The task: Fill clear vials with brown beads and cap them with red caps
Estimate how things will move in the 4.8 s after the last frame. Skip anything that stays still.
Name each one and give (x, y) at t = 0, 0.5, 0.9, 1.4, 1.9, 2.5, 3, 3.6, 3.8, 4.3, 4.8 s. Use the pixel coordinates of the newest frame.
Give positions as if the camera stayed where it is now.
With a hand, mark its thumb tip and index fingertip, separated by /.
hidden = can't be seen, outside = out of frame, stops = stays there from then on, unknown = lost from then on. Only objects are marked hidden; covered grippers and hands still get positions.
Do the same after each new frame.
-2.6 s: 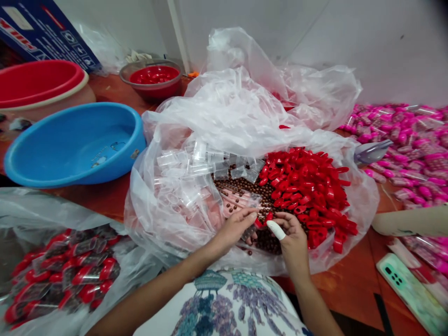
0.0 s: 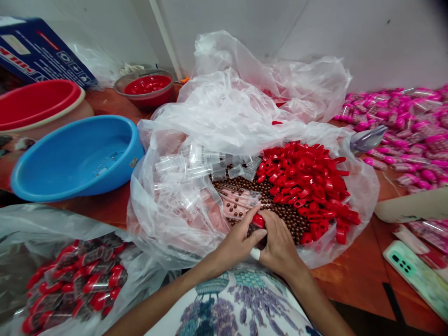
clear plastic vial: (255, 232) (255, 233) (254, 237) (242, 236) stops
red plastic cap: (258, 220) (257, 222) (256, 225) (236, 225) stops
clear plastic vial: hidden hidden hidden (253, 197) (249, 199) (273, 207) (281, 209) (270, 208) (261, 207) (256, 207) (250, 205)
left hand: (265, 232)/(262, 207) (263, 235)/(261, 213) (263, 236)/(261, 216) (256, 200)/(255, 189) (245, 197)/(251, 193) (272, 208)/(276, 202) (280, 209)/(283, 202) (270, 209)/(272, 202) (261, 208)/(262, 201) (257, 211)/(259, 203) (251, 206)/(253, 199)
right hand: (258, 239)/(258, 213) (259, 240)/(256, 218) (260, 241)/(256, 222) (243, 255)/(243, 222) (274, 243)/(255, 226) (310, 226)/(298, 213) (313, 221)/(304, 209) (303, 212)/(297, 201) (294, 210)/(287, 202) (283, 198)/(277, 189) (278, 197)/(276, 188)

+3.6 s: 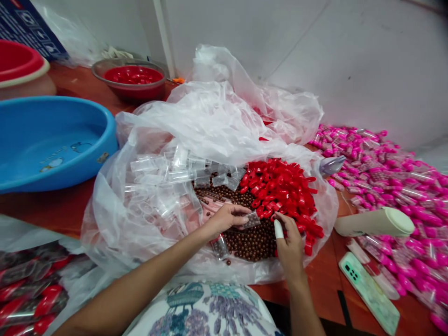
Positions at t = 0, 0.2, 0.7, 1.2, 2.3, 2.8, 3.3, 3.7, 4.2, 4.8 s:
clear plastic vial: (251, 220) (242, 219) (237, 219) (232, 216) (238, 219) (246, 223) (248, 224) (249, 220) (248, 219) (247, 228)
red plastic cap: hidden hidden hidden (258, 205) (276, 220) (282, 231) (278, 225) (270, 219) (270, 220) (257, 217)
left hand: (251, 221)/(253, 214) (242, 220)/(244, 213) (239, 222)/(241, 214) (233, 217)/(236, 210) (236, 217)/(244, 215) (245, 222)/(253, 220) (248, 222)/(254, 216) (245, 220)/(248, 210) (244, 217)/(247, 210) (248, 229)/(251, 220)
right hand: (280, 225)/(275, 214) (273, 223)/(267, 215) (264, 211)/(259, 202) (259, 210)/(258, 201) (277, 228)/(278, 214) (287, 230)/(285, 222) (279, 228)/(281, 214) (267, 229)/(270, 213) (271, 221)/(274, 208) (257, 225)/(258, 214)

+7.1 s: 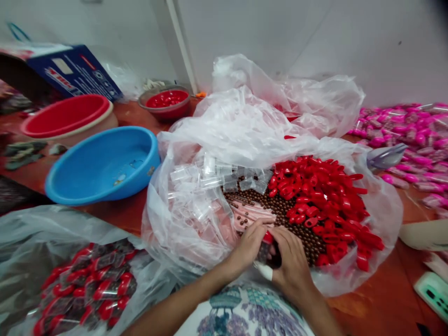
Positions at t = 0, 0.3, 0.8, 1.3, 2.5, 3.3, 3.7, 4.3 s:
clear plastic vial: (264, 249) (254, 250) stops
red plastic cap: (268, 238) (251, 237) stops
clear plastic vial: hidden hidden (238, 192) (268, 209) (287, 214) (273, 213) (268, 205) (268, 213)
left hand: (264, 225)/(274, 221) (237, 195)/(241, 188) (239, 198)/(245, 193) (270, 211)/(277, 206) (287, 224)/(285, 208) (272, 216)/(271, 202) (267, 213)/(267, 199) (265, 216)/(268, 206)
right hand: (265, 257)/(269, 231) (251, 273)/(252, 237) (287, 248)/(277, 233) (293, 250)/(280, 235) (314, 239)/(305, 223) (313, 241)/(303, 223) (311, 235)/(302, 220) (296, 213)/(301, 202)

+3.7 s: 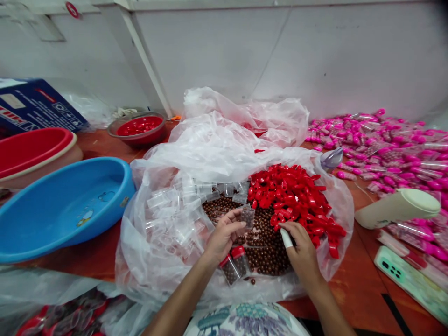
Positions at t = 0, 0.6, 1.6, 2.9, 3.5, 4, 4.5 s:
clear plastic vial: (246, 217) (248, 225) (244, 231) (241, 240) (238, 238) (241, 245) (247, 245)
red plastic cap: hidden hidden (266, 223) (256, 229) (255, 231) (250, 236) (252, 235)
left hand: (246, 225)/(245, 212) (245, 229)/(247, 218) (241, 233)/(245, 223) (240, 242)/(243, 231) (236, 240)/(239, 230) (244, 244)/(248, 233) (248, 245)/(250, 233)
right hand: (289, 237)/(279, 225) (274, 220)/(277, 208) (273, 227)/(272, 221) (272, 232)/(259, 225) (258, 229)/(253, 219) (256, 235)/(252, 227) (249, 253)/(254, 226)

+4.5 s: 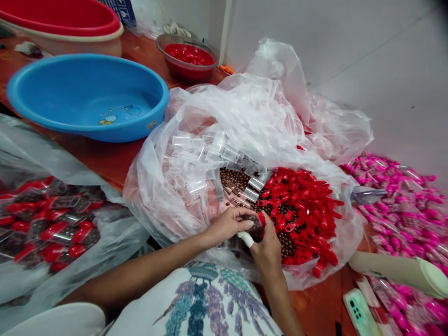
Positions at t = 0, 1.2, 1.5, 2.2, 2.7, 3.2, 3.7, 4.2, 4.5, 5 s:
clear plastic vial: (253, 225) (247, 234) (248, 238) (231, 242) stops
red plastic cap: (262, 219) (254, 223) (254, 227) (238, 230) stops
clear plastic vial: hidden hidden hidden (254, 195) (240, 189) (244, 195) (255, 212) (263, 217) (269, 220) (271, 224)
red plastic cap: hidden hidden hidden hidden hidden (272, 211) (283, 231) (278, 230) (284, 229) (284, 224)
left hand: (256, 226)/(258, 217) (249, 207)/(258, 211) (254, 215)/(259, 213) (257, 198)/(259, 195) (242, 194)/(246, 183) (247, 195)/(246, 190) (259, 211)/(257, 206) (266, 217)/(262, 211) (268, 221)/(270, 213) (269, 229)/(269, 218)
right hand: (248, 232)/(262, 212) (238, 245)/(258, 215) (240, 243)/(254, 218) (229, 253)/(240, 222) (265, 229)/(256, 210) (277, 220)/(274, 207) (288, 242)/(293, 232) (284, 242)/(282, 229) (291, 240)/(291, 227) (289, 236)/(288, 223)

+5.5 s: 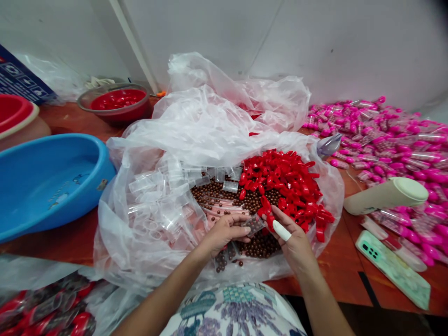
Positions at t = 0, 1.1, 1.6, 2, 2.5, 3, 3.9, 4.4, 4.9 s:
clear plastic vial: (255, 225) (256, 231) (254, 229) (244, 236) (230, 231) (230, 231) (235, 234) (235, 240) (226, 255)
red plastic cap: (267, 214) (259, 215) (256, 216) (246, 222) (233, 218) (233, 217) (237, 220) (239, 227) (228, 239)
left hand: (253, 231)/(254, 220) (255, 234)/(256, 223) (252, 235)/(251, 225) (234, 212)/(253, 216) (218, 208)/(236, 204) (220, 208)/(235, 202) (228, 210)/(243, 205) (235, 219)/(244, 210) (212, 215)/(216, 207)
right hand: (274, 223)/(273, 207) (268, 222)/(262, 214) (250, 242)/(257, 212) (240, 245)/(246, 220) (253, 217)/(245, 215) (251, 216)/(244, 211) (241, 244)/(239, 219) (238, 249)/(237, 221) (232, 269)/(229, 233)

